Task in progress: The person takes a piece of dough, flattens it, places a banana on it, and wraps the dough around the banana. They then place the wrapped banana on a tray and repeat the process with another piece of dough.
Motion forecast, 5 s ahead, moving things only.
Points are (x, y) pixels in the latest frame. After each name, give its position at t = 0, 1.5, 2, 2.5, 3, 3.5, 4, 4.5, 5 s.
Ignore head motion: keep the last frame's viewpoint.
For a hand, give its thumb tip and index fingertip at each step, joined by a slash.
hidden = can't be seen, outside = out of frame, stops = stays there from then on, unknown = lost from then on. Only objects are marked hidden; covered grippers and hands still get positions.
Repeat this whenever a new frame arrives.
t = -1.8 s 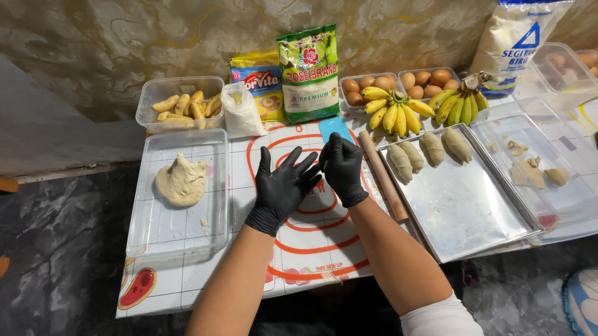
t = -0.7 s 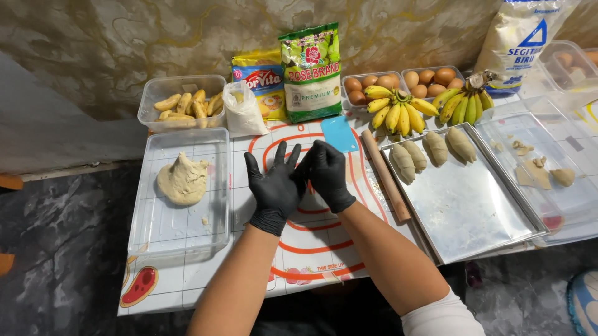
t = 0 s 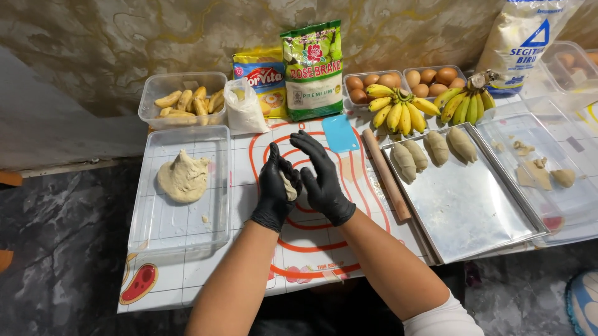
small piece of dough: (289, 188) hidden (294, 173) (288, 169) (308, 168) (280, 174) (283, 174) (286, 174) (312, 157)
left hand: (274, 142)/(295, 148) (243, 156)/(277, 144) (292, 151)/(301, 149) (259, 147)/(290, 137) (279, 148)/(303, 146) (274, 143)/(286, 170) (275, 151)/(286, 136) (280, 147)/(292, 164) (268, 151)/(300, 143)
right hand: (303, 164)/(292, 138) (287, 162)/(282, 158) (315, 165)/(303, 125) (288, 167)/(279, 144) (318, 153)/(300, 161) (316, 158)/(300, 139) (329, 135)/(317, 149) (324, 155)/(306, 133) (302, 146)/(303, 133)

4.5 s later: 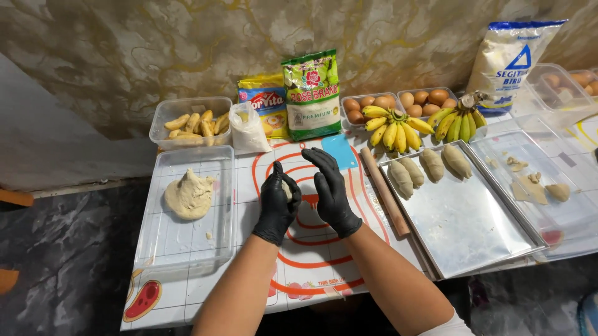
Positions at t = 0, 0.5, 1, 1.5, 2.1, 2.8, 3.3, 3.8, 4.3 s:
small piece of dough: (287, 190) (311, 173) (293, 187) (295, 179) (297, 186) (301, 186) (311, 235) (311, 237) (293, 192)
left hand: (281, 165)/(293, 180) (269, 168)/(300, 160) (286, 159)/(298, 159) (262, 170)/(295, 160) (289, 163)/(306, 162) (278, 170)/(295, 157) (268, 170)/(284, 160) (261, 162)/(271, 158) (287, 160)/(301, 188)
right hand: (321, 171)/(304, 150) (302, 163)/(302, 151) (314, 174)/(296, 149) (285, 187)/(288, 157) (313, 175)/(288, 158) (301, 169)/(299, 165) (305, 158)/(295, 152) (301, 238)/(297, 222) (320, 159)/(318, 154)

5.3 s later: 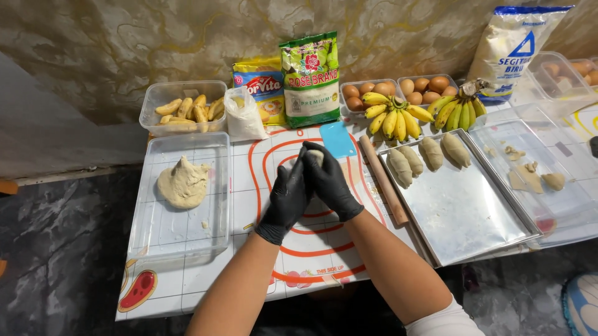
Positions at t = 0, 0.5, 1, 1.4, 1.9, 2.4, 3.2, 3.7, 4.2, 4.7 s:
small piece of dough: (315, 159) (314, 163) (303, 167) (311, 169) (309, 175) (311, 172) (312, 162) (310, 155) (313, 154) (315, 166)
left hand: (279, 161)/(307, 146) (303, 158)/(304, 147) (307, 152)/(314, 158) (320, 177)/(321, 170) (317, 162)/(323, 166) (321, 167)/(322, 171) (313, 172)/(313, 171) (317, 168)/(316, 169) (322, 171)/(320, 178) (320, 168)/(319, 170)
right hand: (306, 153)/(304, 144) (321, 151)/(307, 144) (305, 155)/(306, 143) (305, 146)/(299, 150) (315, 147)/(301, 136) (307, 153)/(312, 132) (303, 157)/(301, 153) (306, 156)/(305, 149) (307, 153)/(311, 142) (308, 149)/(306, 141)

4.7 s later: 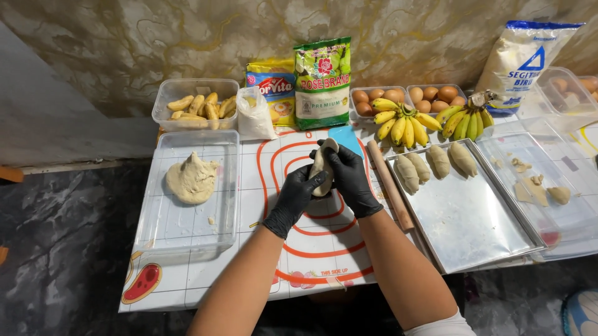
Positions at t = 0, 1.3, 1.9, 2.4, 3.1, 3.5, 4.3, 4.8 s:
small piece of dough: (323, 167) (310, 162) (312, 170) (312, 179) (312, 166) (315, 163) (306, 156) (306, 159)
left hand: (328, 170)/(327, 171) (309, 157)/(308, 154) (304, 157)/(307, 162) (303, 158)/(305, 164) (312, 161)/(311, 165) (319, 169)/(317, 169) (310, 158)/(306, 154) (310, 160)/(307, 158)
right hand: (318, 150)/(316, 142) (310, 158)/(311, 150) (312, 156)/(311, 155) (312, 158)/(311, 150) (316, 151)/(315, 143) (318, 152)/(320, 140) (308, 162)/(310, 164) (311, 160)/(314, 164)

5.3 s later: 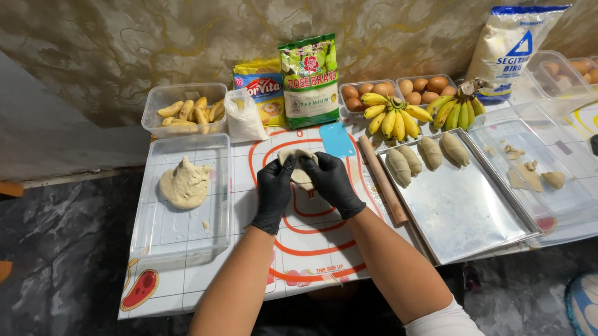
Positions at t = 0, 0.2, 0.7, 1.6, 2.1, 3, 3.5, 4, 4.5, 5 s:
small piece of dough: (299, 167) (299, 171) (301, 177) (295, 165) (293, 163) (286, 167) (295, 179) (304, 170) (310, 178) (310, 175)
left hand: (291, 155)/(296, 163) (295, 157)/(298, 166) (286, 159)/(296, 167) (282, 155)/(289, 147) (278, 151)/(287, 141) (279, 147)/(298, 145) (280, 158)/(295, 161) (307, 162)/(309, 161) (319, 173)/(318, 178) (302, 169)/(310, 174)
right hand: (302, 160)/(303, 163) (300, 154)/(299, 156) (306, 154)/(303, 159) (297, 161)/(299, 136) (298, 160)/(305, 134) (277, 191)/(288, 144) (292, 176)/(292, 146) (297, 167)/(297, 148) (306, 152)/(305, 148) (300, 151)/(294, 150)

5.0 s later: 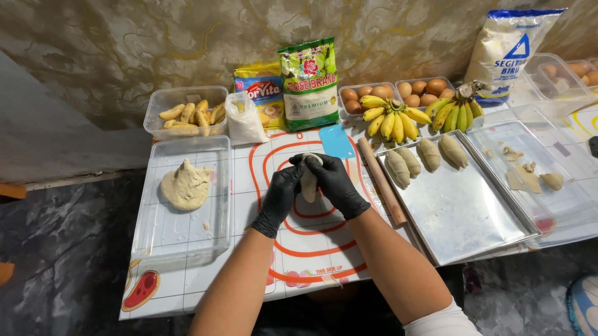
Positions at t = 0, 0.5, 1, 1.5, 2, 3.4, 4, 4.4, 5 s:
small piece of dough: (309, 176) (311, 176) (309, 165) (312, 159) (318, 153) (307, 164) (302, 172) (300, 171) (297, 176)
left hand: (301, 171)/(309, 175) (319, 179)/(317, 176) (322, 172)/(318, 176) (321, 175)/(317, 175) (323, 177)/(320, 177) (301, 162)/(302, 165) (297, 160)/(298, 165) (294, 155)/(297, 160) (289, 156)/(289, 156)
right hand: (300, 152)/(293, 151) (300, 155)/(297, 148) (310, 151)/(311, 144) (305, 152)/(306, 145) (310, 152)/(314, 143) (300, 157)/(304, 151) (301, 154)/(302, 149) (300, 159)/(300, 156) (295, 160)/(295, 152)

